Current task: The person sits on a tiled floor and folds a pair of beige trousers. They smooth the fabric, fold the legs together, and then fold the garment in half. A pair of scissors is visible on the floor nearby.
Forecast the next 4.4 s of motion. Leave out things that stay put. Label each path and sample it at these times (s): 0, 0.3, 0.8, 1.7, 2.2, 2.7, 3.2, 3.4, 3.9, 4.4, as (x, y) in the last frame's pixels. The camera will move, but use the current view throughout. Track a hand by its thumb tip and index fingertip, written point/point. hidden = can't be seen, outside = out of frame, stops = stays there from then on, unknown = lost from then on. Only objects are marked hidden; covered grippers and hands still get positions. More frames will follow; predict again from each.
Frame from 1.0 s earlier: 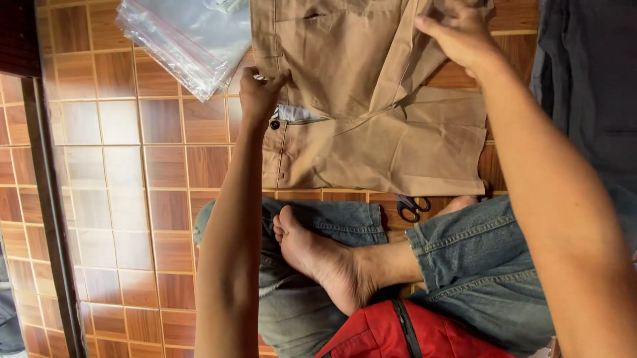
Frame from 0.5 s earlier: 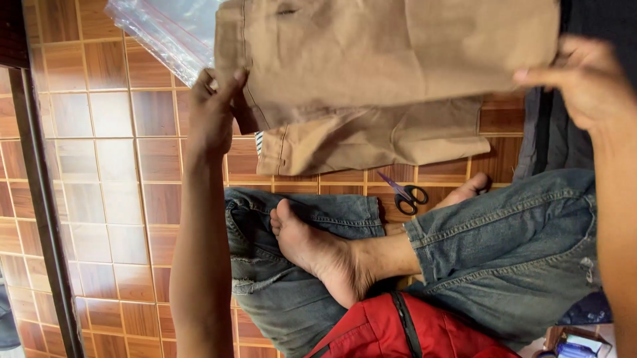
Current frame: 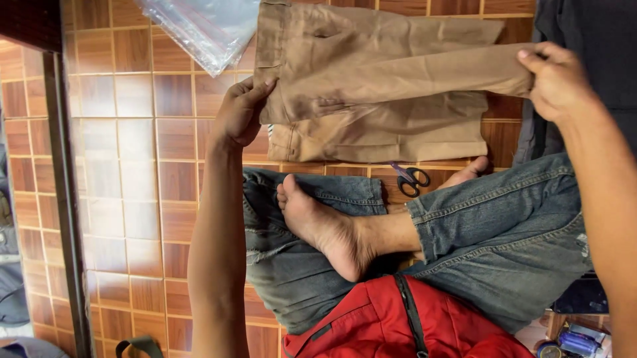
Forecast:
beige trousers: (383, 85) (383, 93) (380, 89) (376, 92) (371, 88) (365, 79) (369, 80) (366, 79) (369, 74) (378, 71)
left hand: (266, 83)/(278, 82) (277, 123)/(274, 128) (295, 117)/(297, 84) (286, 138)/(283, 134) (262, 41)/(263, 44) (280, 6)/(265, 8) (273, 21)/(245, 0) (264, 6)/(263, 18) (266, 15)/(252, 13) (259, 59)/(236, 47)
right hand: (525, 53)/(519, 49) (498, 113)/(516, 97) (375, 127)/(378, 102) (369, 115)/(364, 113) (412, 69)/(426, 26) (437, 36)/(456, 25) (471, 46)/(507, 14) (478, 43)/(482, 41) (490, 18)/(493, 2) (512, 14)/outside

